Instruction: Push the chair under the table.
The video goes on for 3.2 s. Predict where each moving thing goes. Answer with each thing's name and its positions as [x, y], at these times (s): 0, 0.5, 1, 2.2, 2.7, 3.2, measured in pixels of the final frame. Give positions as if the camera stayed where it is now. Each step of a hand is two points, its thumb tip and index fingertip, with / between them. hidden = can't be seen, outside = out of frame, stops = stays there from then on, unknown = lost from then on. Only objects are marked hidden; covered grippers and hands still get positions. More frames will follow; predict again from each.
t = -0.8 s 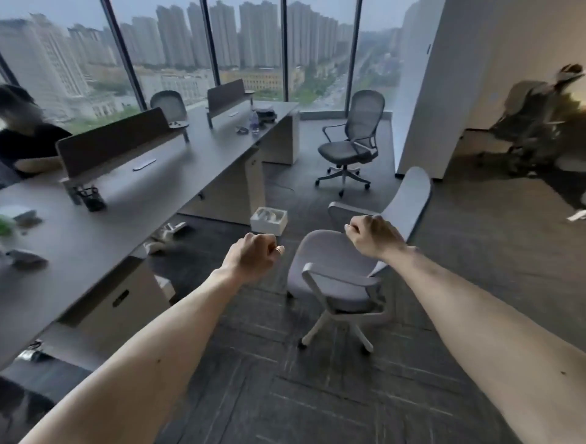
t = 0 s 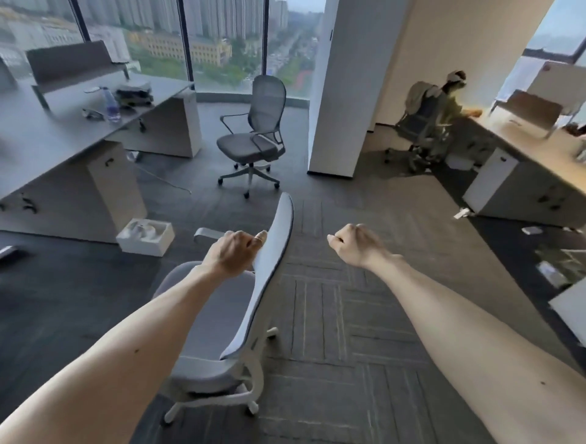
gray office chair with white frame: [224, 320] [224, 320] [219, 318] [154, 314] [88, 298] [37, 284]
left hand: [262, 234]/[243, 256] [262, 195]/[250, 215] [296, 220]/[282, 251] [179, 220]/[160, 251] [67, 196]/[43, 226] outside
right hand: [330, 234]/[351, 249] [292, 184]/[311, 185] [298, 207]/[288, 205] [199, 202]/[199, 195] [104, 184]/[110, 176] [30, 169]/[40, 161]

